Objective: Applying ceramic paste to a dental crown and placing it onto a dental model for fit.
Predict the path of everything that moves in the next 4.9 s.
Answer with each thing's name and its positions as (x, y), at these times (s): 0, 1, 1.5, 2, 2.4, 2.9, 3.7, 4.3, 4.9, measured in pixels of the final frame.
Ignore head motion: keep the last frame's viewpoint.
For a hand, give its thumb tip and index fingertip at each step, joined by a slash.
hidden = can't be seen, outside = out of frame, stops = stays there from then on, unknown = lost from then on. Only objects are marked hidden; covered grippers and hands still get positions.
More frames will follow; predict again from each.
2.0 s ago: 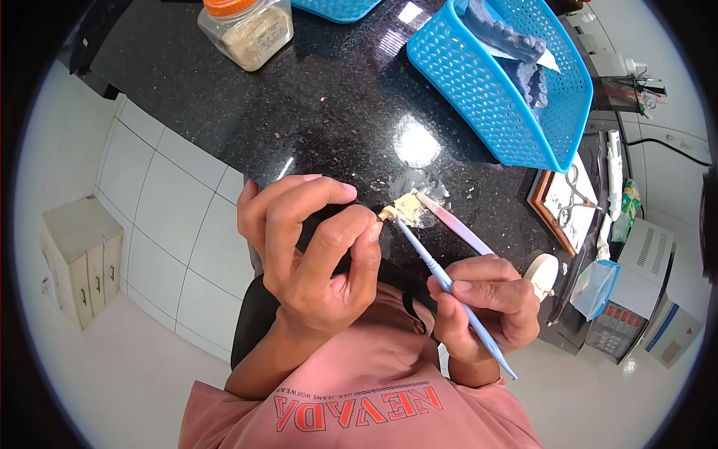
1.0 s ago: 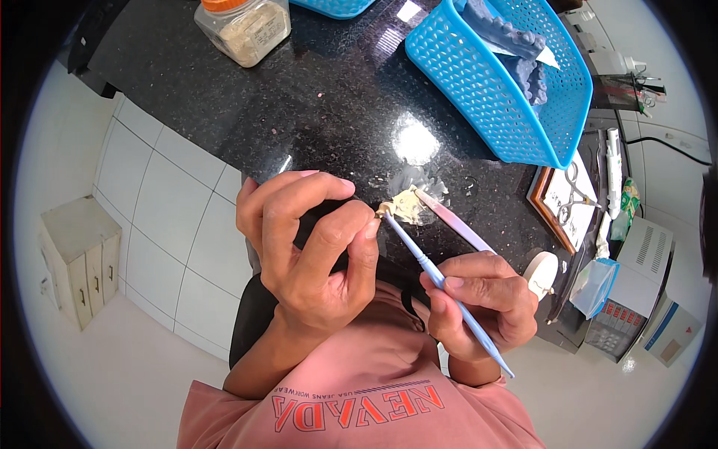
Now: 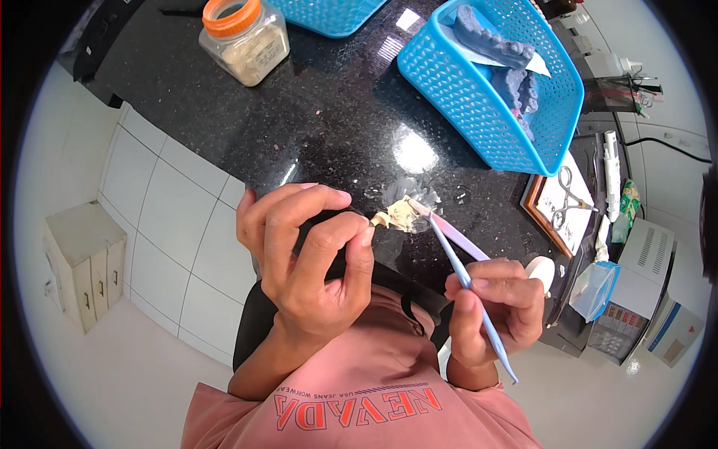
cream dental crown on a pin: (380, 219) (364, 221) (364, 223) (366, 221) (369, 221) stops
light blue dental applicator: (473, 293) (456, 293) (453, 298) (444, 292) (443, 295) (457, 287) (454, 292) (443, 291) (444, 290)
left hand: (363, 228)/(357, 225) (335, 235)/(342, 226) (344, 237)/(344, 227) (340, 237)/(341, 228) (342, 236)/(343, 230) (338, 236)/(343, 228) (342, 235)/(345, 227) stops
right hand: (454, 286)/(478, 282) (432, 287)/(457, 277) (425, 297)/(459, 287) (411, 293)/(445, 286) (412, 294)/(446, 286) (431, 281)/(460, 278) (432, 286)/(457, 283) (411, 291)/(443, 282) (417, 287)/(445, 280)

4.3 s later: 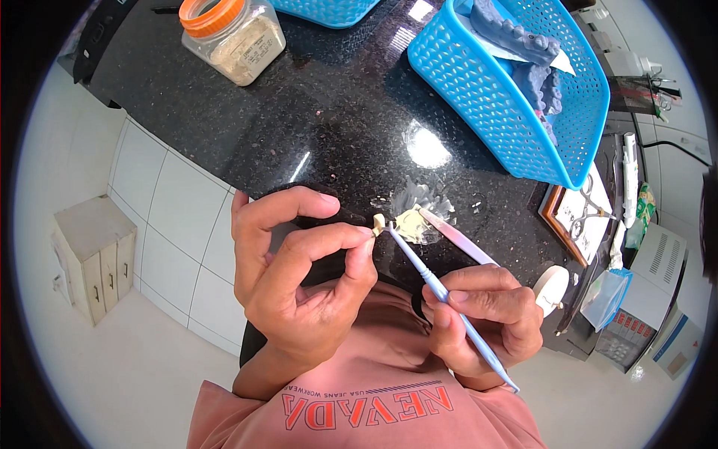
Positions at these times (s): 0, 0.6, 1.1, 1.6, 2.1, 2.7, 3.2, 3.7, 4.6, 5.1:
cream dental crown on a pin: (378, 224) (378, 223) (377, 225) (383, 227) (384, 229) (382, 226) (383, 230) (381, 235) stops
light blue dental applicator: (452, 305) (453, 303) (461, 299) (462, 312) (455, 310) (473, 309) (463, 306) (472, 312) (460, 313) (462, 313)
right hand: (418, 303)/(452, 297) (425, 299)/(454, 293) (438, 289)/(467, 285) (433, 309)/(469, 305) (422, 305)/(457, 301) (445, 302)/(476, 300) (440, 295)/(466, 292) (444, 307)/(477, 302) (431, 312)/(466, 305) (438, 314)/(471, 303)

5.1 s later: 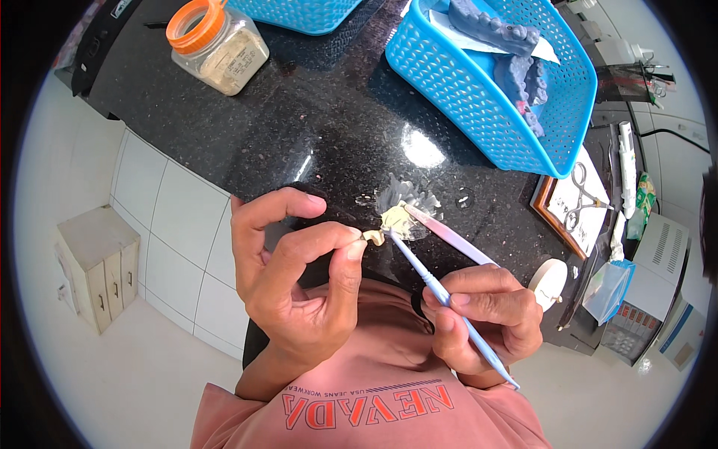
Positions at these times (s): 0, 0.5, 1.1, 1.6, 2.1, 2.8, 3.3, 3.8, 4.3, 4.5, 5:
cream dental crown on a pin: (374, 237) (375, 236) (373, 236) (370, 237) (313, 283) (310, 284) (310, 283) (313, 285) (327, 295) (333, 283) (341, 271)
light blue dental applicator: (454, 308) (453, 309) (449, 309) (448, 310) (455, 292) (434, 341) (409, 334) (412, 345) (464, 297) (460, 301) (460, 304)
right hand: (430, 309)/(463, 298) (433, 307)/(462, 299) (420, 307)/(452, 302) (424, 305)/(454, 300) (435, 277)/(455, 273) (410, 351)/(441, 334) (376, 348)/(409, 332) (383, 357)/(413, 340) (437, 288)/(463, 284) (432, 293)/(456, 288) (436, 295)/(462, 291)

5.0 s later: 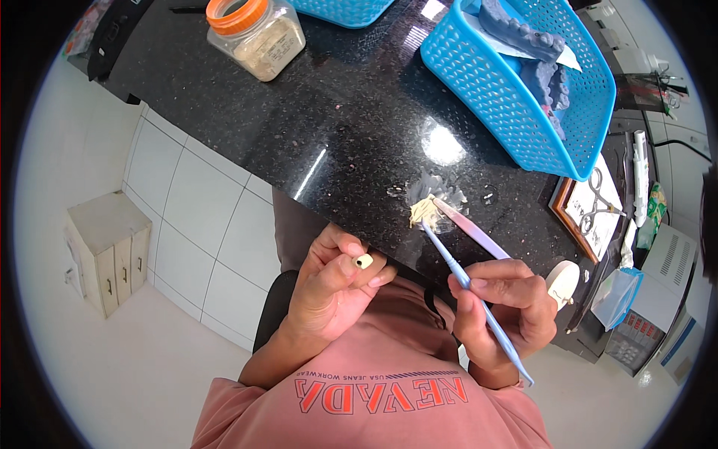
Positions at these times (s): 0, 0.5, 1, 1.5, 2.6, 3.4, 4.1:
light blue dental applicator: (478, 299) (457, 318) (459, 314) (487, 296) (514, 271) (510, 270) (499, 277)
right hand: (454, 290)/(481, 286) (429, 316)/(459, 309) (430, 315)/(460, 308) (460, 290)/(491, 286) (477, 255)/(490, 229) (481, 259)/(485, 227) (467, 267)/(469, 240)

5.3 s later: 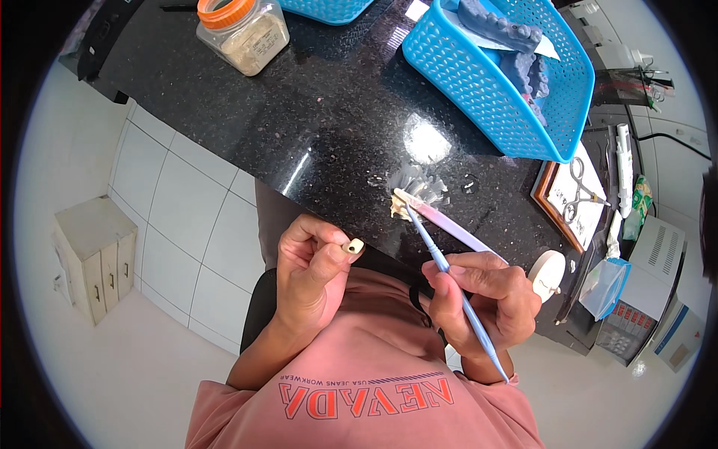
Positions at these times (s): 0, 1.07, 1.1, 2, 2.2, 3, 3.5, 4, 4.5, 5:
cream dental crown on a pin: (355, 246) (360, 246) (360, 245) (356, 242) (359, 243) (366, 242) (366, 241) (367, 241) (366, 241) (368, 235)
light blue dental applicator: (455, 286) (440, 308) (439, 310) (457, 284) (460, 290) (444, 299) (445, 300) (445, 301) stops
left hand: (332, 253)/(330, 239) (343, 249)/(341, 236) (344, 248)/(341, 236) (339, 251)/(332, 238) (343, 250)/(335, 237) (351, 242)/(344, 237) stops
right hand: (431, 269)/(457, 272) (420, 307)/(445, 297) (420, 307)/(445, 297) (431, 274)/(457, 273) (434, 276)/(459, 276) (416, 298)/(446, 293) (415, 300)/(447, 294) (415, 301)/(447, 296) (416, 303)/(450, 297) (418, 302)/(454, 298)

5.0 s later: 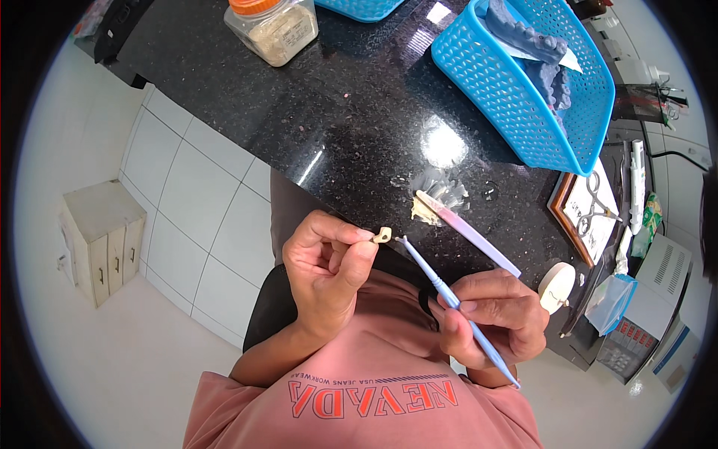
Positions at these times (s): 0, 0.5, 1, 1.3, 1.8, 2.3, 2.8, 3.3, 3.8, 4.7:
cream dental crown on a pin: (384, 235) (384, 234) (382, 235) (382, 235) (369, 237) (370, 247) (378, 236) (371, 241) (374, 228) (377, 227)
light blue dental applicator: (461, 310) (454, 309) (460, 309) (456, 309) (468, 306) (470, 292) (460, 311) (458, 316) (450, 310) (449, 308)
left hand: (370, 239)/(356, 239) (366, 242)/(350, 240) (362, 240)/(350, 238) (361, 242)/(346, 241) (343, 241)/(348, 230) (346, 245)/(354, 232) (358, 239)/(356, 231) (345, 240)/(353, 234) (353, 224)/(350, 229) (355, 222)/(351, 233)
right hand: (431, 306)/(467, 304) (423, 305)/(460, 303) (428, 305)/(464, 301) (424, 305)/(460, 301) (437, 309)/(478, 305) (444, 281)/(474, 286) (435, 305)/(469, 305) (427, 312)/(466, 310) (418, 304)/(455, 303) (418, 304)/(453, 299)

